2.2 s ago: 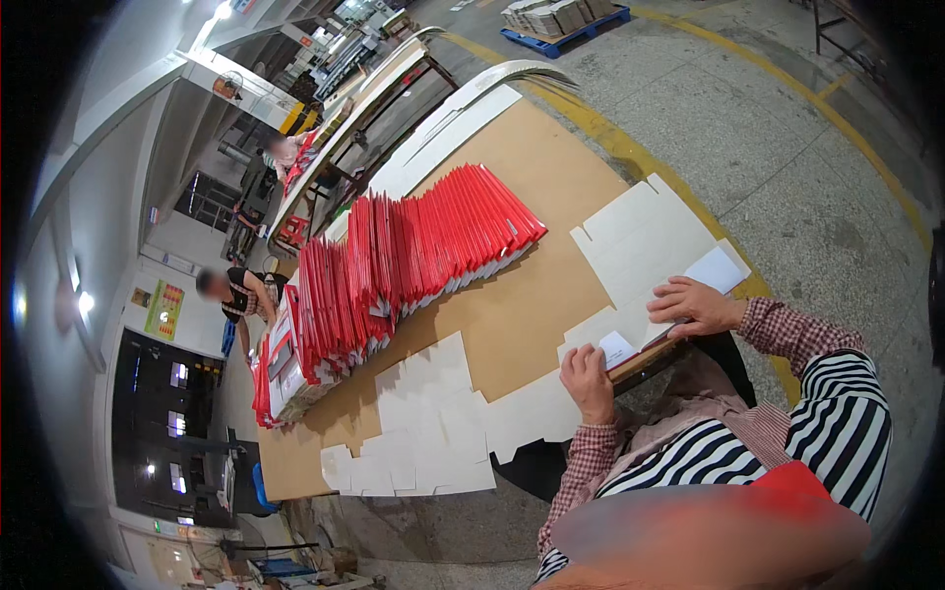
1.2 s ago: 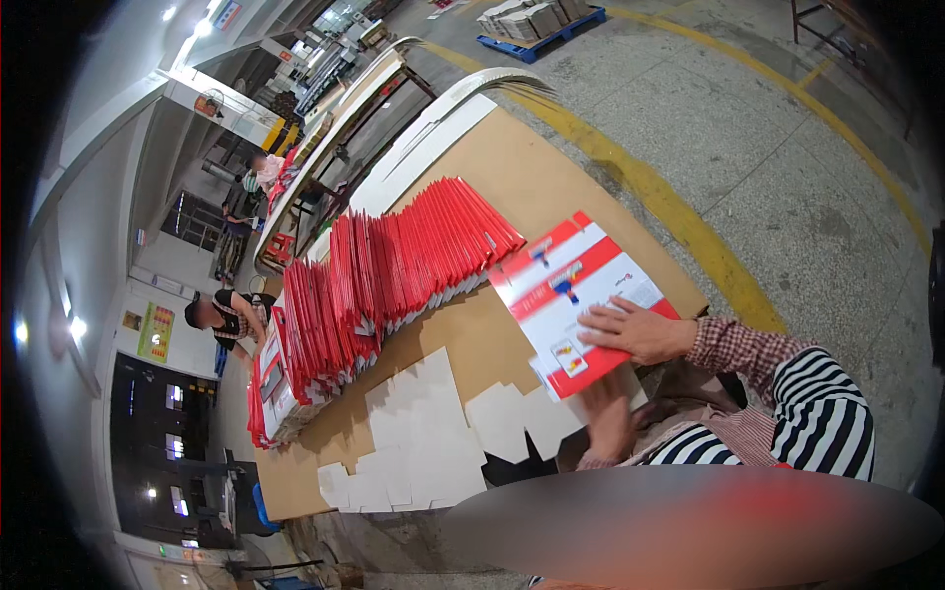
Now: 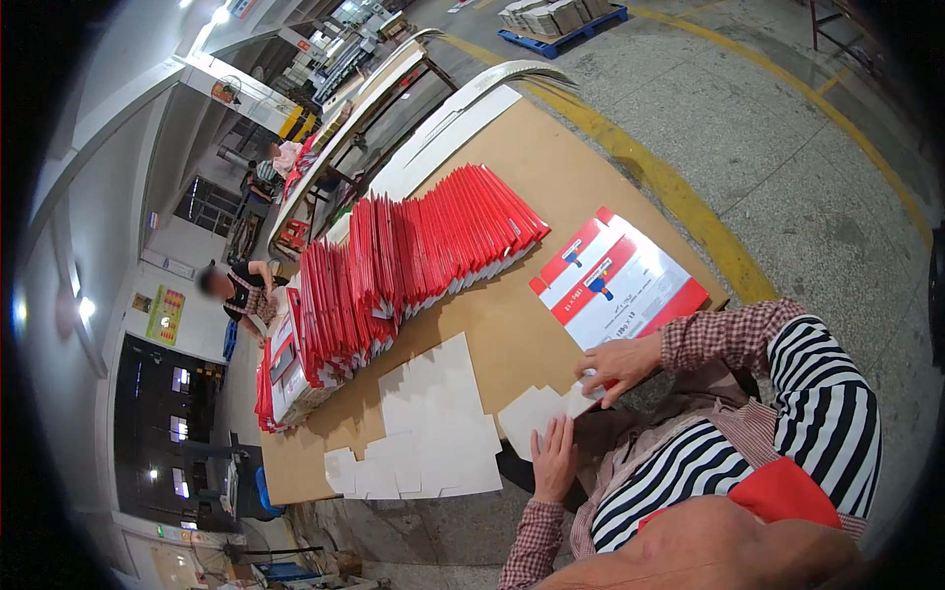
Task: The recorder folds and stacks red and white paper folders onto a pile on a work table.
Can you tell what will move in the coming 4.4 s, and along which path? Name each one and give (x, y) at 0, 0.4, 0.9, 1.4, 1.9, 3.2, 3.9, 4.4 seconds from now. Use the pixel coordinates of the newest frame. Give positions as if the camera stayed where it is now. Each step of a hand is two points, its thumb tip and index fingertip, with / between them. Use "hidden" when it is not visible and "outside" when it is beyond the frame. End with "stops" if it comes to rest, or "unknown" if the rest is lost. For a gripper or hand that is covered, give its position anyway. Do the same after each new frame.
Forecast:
red and white paper folder: (613, 302) (621, 302) (633, 304) (619, 294) (623, 285) (584, 157) (518, 205) (518, 205)
left hand: (567, 444)/(564, 420) (540, 438)/(515, 446) (612, 391)/(580, 359) (616, 373)/(571, 336) (618, 370)/(579, 338) (574, 356)/(537, 348) (515, 464)/(481, 457) (496, 476)/(483, 456)
right hand: (608, 409)/(586, 394) (617, 415)/(594, 399) (644, 405)/(608, 388) (644, 359)/(611, 331) (641, 375)/(617, 333) (610, 144)/(600, 138) (604, 263)/(602, 262) (601, 264)/(599, 263)

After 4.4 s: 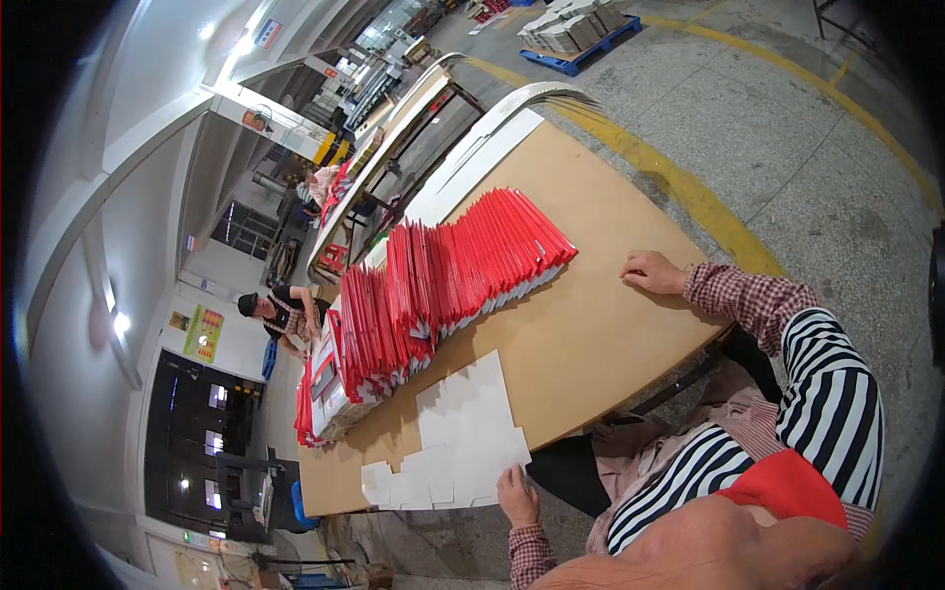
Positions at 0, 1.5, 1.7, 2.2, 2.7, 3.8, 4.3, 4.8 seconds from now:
red and white paper folder: (461, 440) (648, 308) (649, 307) (652, 307) (636, 291) (637, 308) stops
left hand: (528, 485)/(516, 465) (654, 400)/(637, 368) (629, 378)/(611, 374) (700, 383)/(669, 341) (717, 403)/(688, 354) (596, 454)/(593, 434) (584, 427)/(566, 425) unknown
right hand: (627, 279)/(625, 277) (693, 362)/(676, 342) (689, 360)/(673, 341) (699, 345)/(685, 313) (679, 346)/(644, 320) (643, 412)/(619, 397) (655, 417)/(626, 401) (669, 371)/(636, 345)

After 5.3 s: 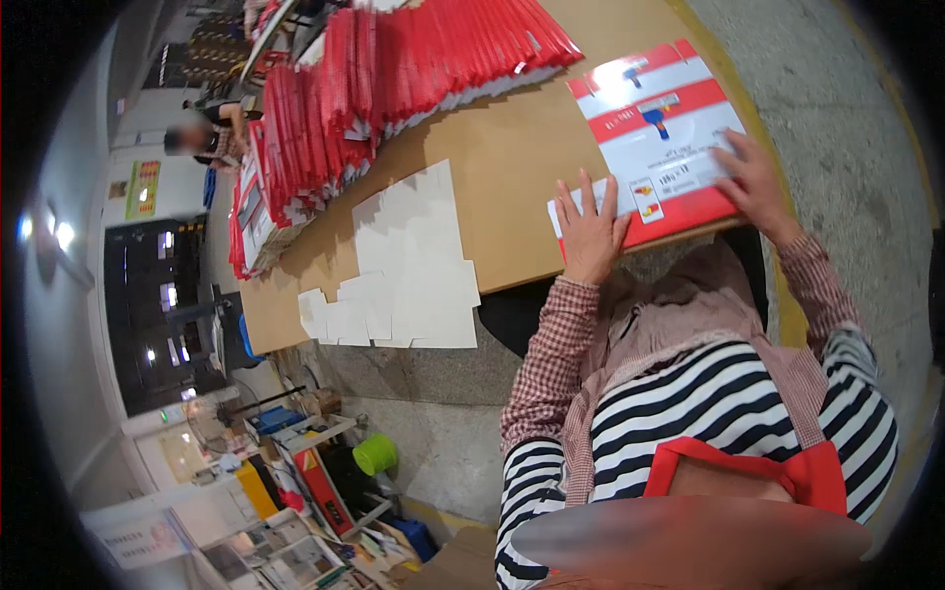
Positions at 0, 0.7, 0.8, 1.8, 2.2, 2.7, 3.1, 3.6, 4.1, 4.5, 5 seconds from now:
red and white paper folder: (661, 150) (662, 72) (592, 23) (534, 16) (534, 16) hidden hidden hidden hidden hidden hidden
red and white paper folder: (408, 265) (408, 265) (408, 265) (646, 200) (650, 181) (654, 181) (664, 175) (653, 155) (640, 158) (656, 155) (682, 164)
left hand: (626, 217)/(608, 179) (487, 280)/(450, 275) (475, 306)/(441, 305) (681, 275)/(690, 236) (683, 223)/(674, 196) (632, 231)/(615, 211) (699, 265)/(685, 195) (613, 257)/(608, 238) (572, 238)/(545, 231) (599, 306)/(590, 269) (551, 275)/(543, 275)
right hand: (719, 186)/(715, 151) (735, 59)/(708, 28) (677, 7)/outside (773, 217)/(770, 203) (741, 168)/(741, 125) (709, 234)/(694, 205) (795, 173)/(806, 146) (707, 198)/(677, 157) (679, 209)/(666, 176) (634, 256)/(605, 235) (650, 273)/(627, 243)

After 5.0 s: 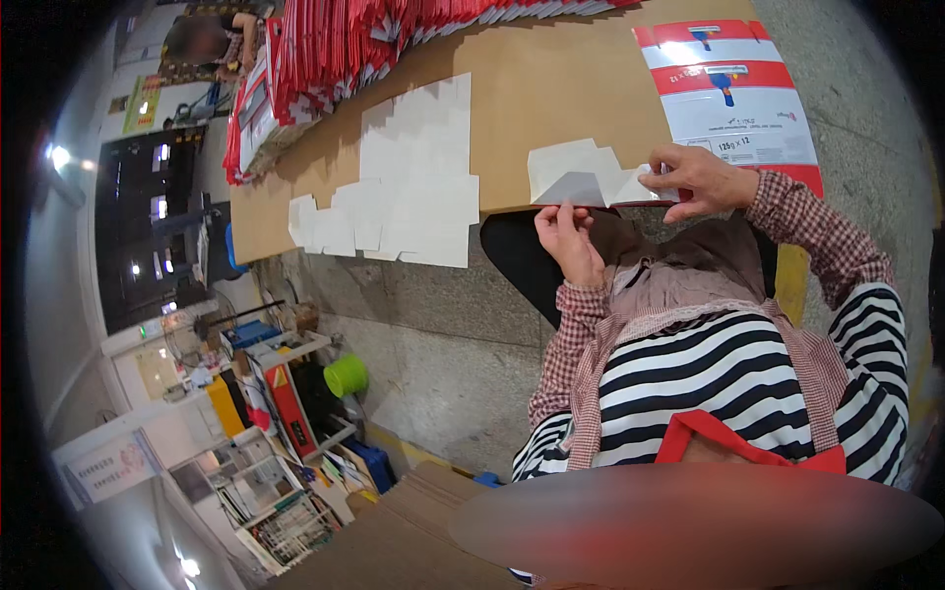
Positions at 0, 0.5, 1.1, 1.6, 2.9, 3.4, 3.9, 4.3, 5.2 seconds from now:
red and white paper folder: (723, 121) (726, 127) (718, 133) (721, 130) (773, 95) (706, 9) outside outside hidden
red and white paper folder: (411, 177) (411, 177) (411, 177) (411, 177) (411, 177) (411, 177) (411, 177) (410, 150) (685, 86)
left hand: (565, 201)/(555, 201) (562, 193)/(555, 189) (569, 206)/(565, 192) (669, 218)/(656, 160) (711, 163)/(709, 119) (601, 157)/(561, 129) (472, 225)/(449, 217) (435, 222)/(435, 216) (677, 147)/(669, 136)
right hand: (671, 219)/(652, 184) (671, 221)/(646, 180) (677, 233)/(651, 197) (696, 238)/(663, 198) (775, 171)/(780, 148) (771, 22)/outside outside (672, 50)/(664, 29) (781, 148)/(789, 114)

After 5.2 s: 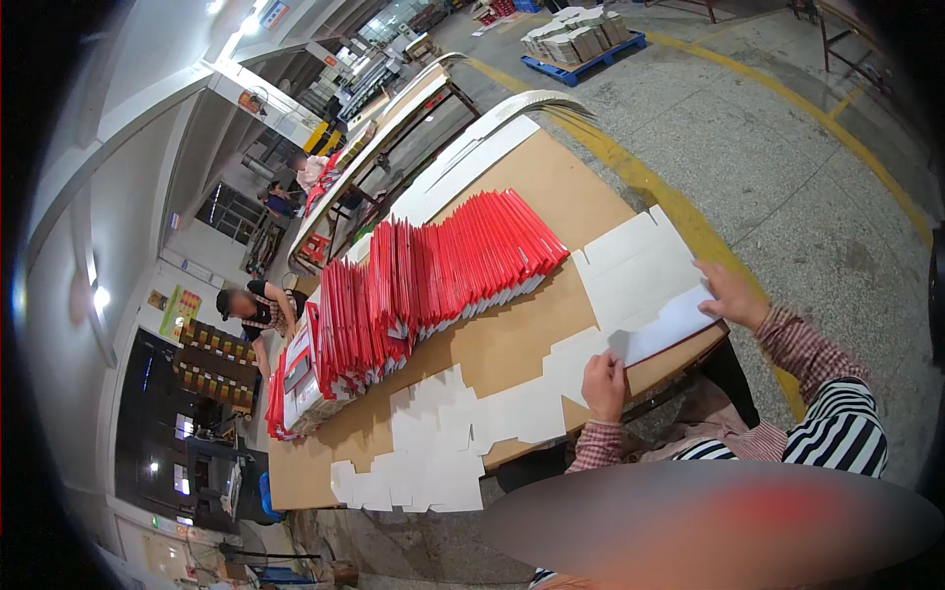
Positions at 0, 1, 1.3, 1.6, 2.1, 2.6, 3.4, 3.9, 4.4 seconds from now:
red and white paper folder: (620, 310) (653, 311) (625, 309) (625, 299) (619, 328) (623, 340) (628, 325) (626, 313) (616, 290)
left hand: (629, 362)/(620, 356) (689, 405)/(668, 350) (679, 428)/(647, 377) (593, 404)/(585, 408) (572, 422)/(560, 411) (552, 455)/(522, 457) (633, 410)/(590, 368) (620, 375)/(600, 348) (629, 371)/(596, 351)
right hand: (702, 306)/(696, 276) (754, 297)/(751, 277) (667, 360)/(629, 336) (664, 352)/(643, 311) (620, 397)/(607, 377) (637, 429)/(612, 406) (657, 388)/(626, 359) (693, 326)/(681, 302) (712, 322)/(700, 291)

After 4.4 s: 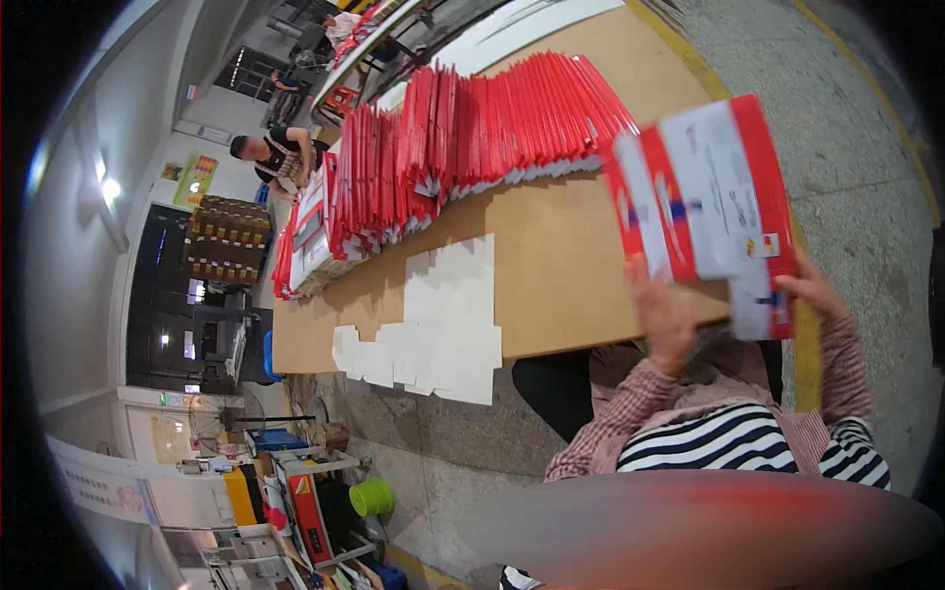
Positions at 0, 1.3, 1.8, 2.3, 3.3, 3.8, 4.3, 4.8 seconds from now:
red and white paper folder: (706, 206) (624, 105) (624, 105) hidden hidden hidden hidden hidden
red and white paper folder: (440, 322) (460, 305) (678, 279) (673, 306) (618, 219) (707, 229) (716, 255) (719, 262)
red and white paper folder: hidden hidden (574, 240) (565, 247) (470, 400) (531, 268) (563, 261) (563, 261)
left hand: (681, 295)/(653, 263) (489, 349)/(487, 351) (701, 388)/(709, 316) (640, 383)/(611, 356) (450, 444)/(449, 441) (398, 352)/(398, 349) (477, 324)/(440, 308) (683, 334)/(701, 310)
right hand: (777, 277)/(771, 237) (662, 251)/(643, 215) (793, 311)/(787, 296) (779, 334)/(761, 310) (817, 251)/(806, 239) (802, 295)/(791, 279) (790, 320)/(782, 304) (796, 324)/(789, 307)

